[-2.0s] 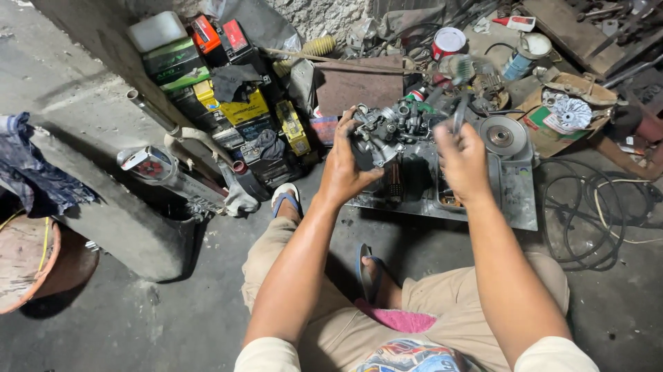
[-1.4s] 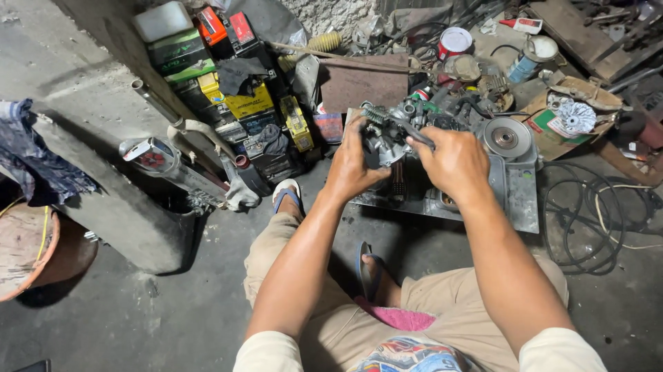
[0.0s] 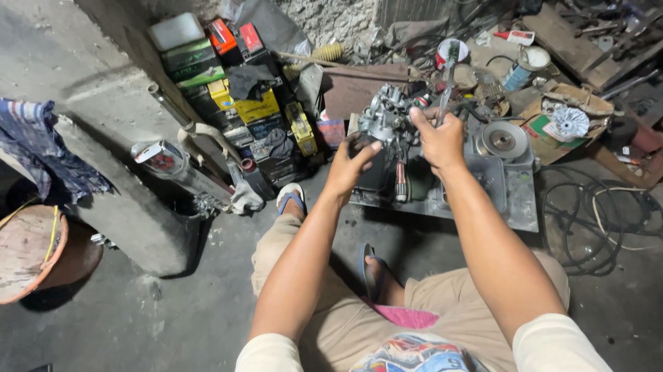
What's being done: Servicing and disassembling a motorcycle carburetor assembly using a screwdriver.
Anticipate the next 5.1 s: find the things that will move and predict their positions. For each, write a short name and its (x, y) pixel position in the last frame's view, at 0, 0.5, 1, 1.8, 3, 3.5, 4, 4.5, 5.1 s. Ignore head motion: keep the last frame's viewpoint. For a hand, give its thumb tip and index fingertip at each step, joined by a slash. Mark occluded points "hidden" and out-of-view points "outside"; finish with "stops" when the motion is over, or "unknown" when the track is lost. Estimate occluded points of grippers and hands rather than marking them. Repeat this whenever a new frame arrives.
silver metal carburetor body: (384, 119) (370, 124) (355, 108) (381, 101) (368, 113) (366, 120) (369, 125) stops
green-handled cleaning toothbrush: (448, 91) (412, 117) (423, 120) (408, 156) (414, 131) (432, 106) (422, 122) (421, 116) (417, 120)
left hand: (380, 143)/(358, 135) (372, 125)/(355, 139) (365, 106)/(347, 122) (384, 95)/(369, 112) (378, 118)/(346, 113) (368, 118)/(349, 124) (379, 123)/(362, 132) (381, 126)/(359, 132) (380, 127)/(355, 132)
right hand: (414, 110)/(419, 117) (385, 138)/(397, 136) (424, 121)/(425, 140) (411, 164)/(416, 164) (426, 141)/(432, 146) (451, 123)/(444, 130) (442, 127)/(442, 125) (439, 121)/(444, 120) (437, 127)/(442, 123)

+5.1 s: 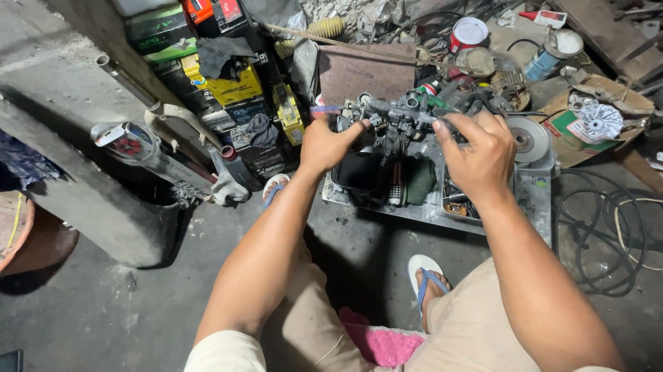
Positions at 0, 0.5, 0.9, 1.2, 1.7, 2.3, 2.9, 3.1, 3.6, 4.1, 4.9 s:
green-handled cleaning toothbrush: (414, 116) (416, 122) (422, 118) (425, 115) (416, 118) (430, 111) (424, 113) (429, 110) (423, 114) (428, 112) (430, 109)
left hand: (367, 122)/(341, 126) (370, 123)/(341, 123) (370, 123)/(341, 124) (369, 123)/(345, 126) (369, 122)/(347, 126) (359, 118)/(344, 122) (363, 120)/(338, 121) (363, 121)/(337, 123) (362, 119)/(338, 123) (362, 119)/(338, 122) (356, 106)/(360, 119)
right hand: (438, 126)/(445, 120) (439, 128)/(445, 123) (441, 125)/(446, 122) (446, 122)/(449, 122) (439, 123)/(440, 123) (450, 120)/(455, 120) (446, 122)/(453, 120) (450, 120)/(456, 117) (444, 123)/(451, 121) (447, 123)/(453, 122) (453, 119)/(453, 119)

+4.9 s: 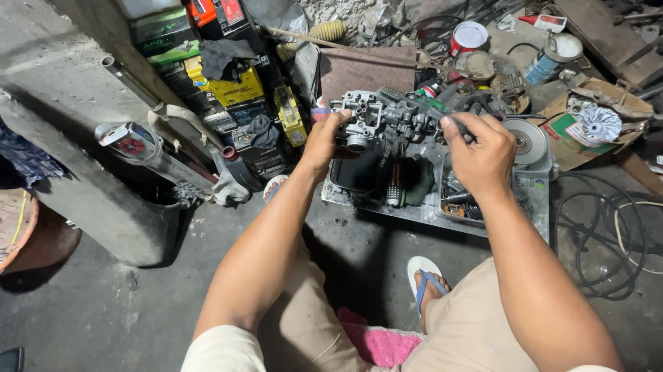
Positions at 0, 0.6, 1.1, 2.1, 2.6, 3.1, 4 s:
silver metal carburetor body: (358, 118) (361, 121) (367, 127) (374, 135) (372, 135) (374, 138) (373, 146)
green-handled cleaning toothbrush: (427, 111) (430, 110) (419, 119) (420, 121) (418, 121) (421, 123) (427, 129)
left hand: (354, 108)/(358, 121) (350, 111)/(354, 122) (355, 117)/(350, 126) (369, 130)/(357, 135) (371, 130)/(357, 135) (371, 132)/(359, 133) (371, 139)/(362, 143)
right hand: (449, 120)/(450, 121) (452, 119)/(455, 118) (440, 126)/(444, 126) (440, 130)/(442, 128) (436, 130)/(437, 128) (442, 130)/(443, 129) (446, 134)/(448, 132)

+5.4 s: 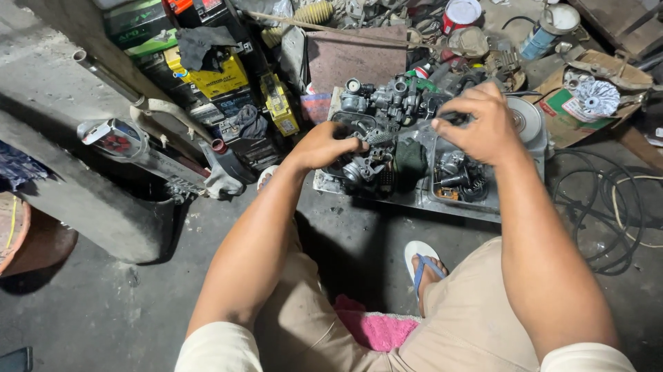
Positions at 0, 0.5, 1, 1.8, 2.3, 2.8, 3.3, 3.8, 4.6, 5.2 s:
silver metal carburetor body: (367, 152) (365, 147) (364, 145) (361, 137) (360, 135) (362, 132) (352, 119) (353, 117) (345, 115) (348, 113)
green-handled cleaning toothbrush: (425, 125) (427, 117) (426, 107) (415, 104) (416, 106) (409, 115) (437, 90) (430, 89) (427, 91) (434, 88)
left hand: (367, 148)/(357, 148) (366, 145)/(357, 145) (360, 141)/(352, 142) (358, 132)/(344, 136) (361, 133)/(341, 133) (363, 135)/(334, 130) (346, 106)/(338, 114) (345, 105)/(341, 115) (338, 103)/(347, 113) (341, 101)/(348, 111)
right hand: (437, 126)/(444, 116) (448, 117)/(454, 108) (448, 109)/(457, 104) (434, 108)/(448, 106) (437, 110)/(450, 104) (430, 118)/(441, 113) (455, 96)/(463, 97) (448, 97)/(460, 97) (444, 97)/(454, 96) (451, 97)/(463, 100)

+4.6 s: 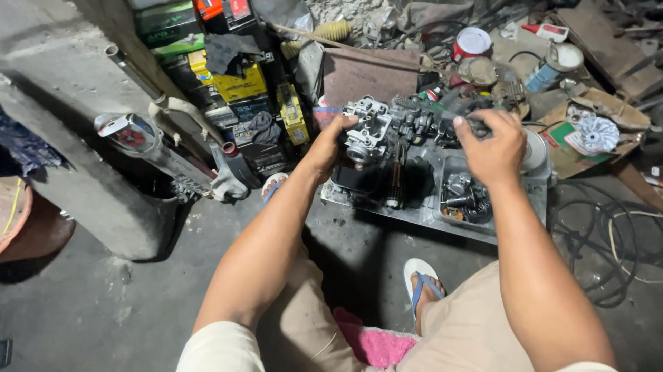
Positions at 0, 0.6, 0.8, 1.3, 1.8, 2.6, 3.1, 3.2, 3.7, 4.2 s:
green-handled cleaning toothbrush: (443, 114) (450, 112) (436, 123) (428, 124) (426, 133) (432, 124) (435, 117) (437, 116) (437, 114) (425, 130)
right hand: (459, 121)/(469, 120) (466, 121)/(477, 124) (452, 130)/(462, 132) (447, 129)/(462, 131) (443, 137)/(457, 138) (445, 131)/(461, 132) (450, 125)/(465, 129) (452, 125)/(465, 128) (448, 125)/(459, 128) (437, 135)/(450, 137)

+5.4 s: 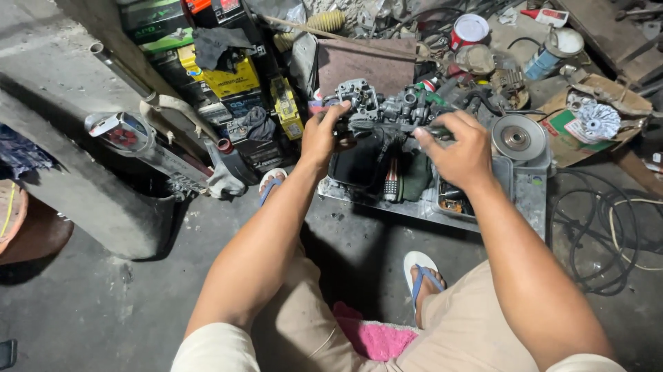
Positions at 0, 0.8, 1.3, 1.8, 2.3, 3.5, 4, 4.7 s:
silver metal carburetor body: (355, 107) (359, 107) (359, 104) (359, 102) (364, 120) stops
green-handled cleaning toothbrush: (399, 128) (418, 116) (406, 120) (413, 118) (418, 111) (427, 106) stops
left hand: (350, 100)/(344, 114) (357, 103)/(348, 113) (358, 100)/(344, 112) (358, 99)/(343, 109) (378, 117)/(348, 116) (380, 119)/(347, 116) (382, 117)/(348, 117) (375, 120)/(345, 116)
right hand: (416, 130)/(432, 128) (436, 121)/(453, 119) (425, 127)/(441, 126) (431, 124)/(447, 125) (434, 118)/(452, 119) (445, 117)/(465, 118) (442, 120)/(462, 119) (447, 118)/(464, 119)

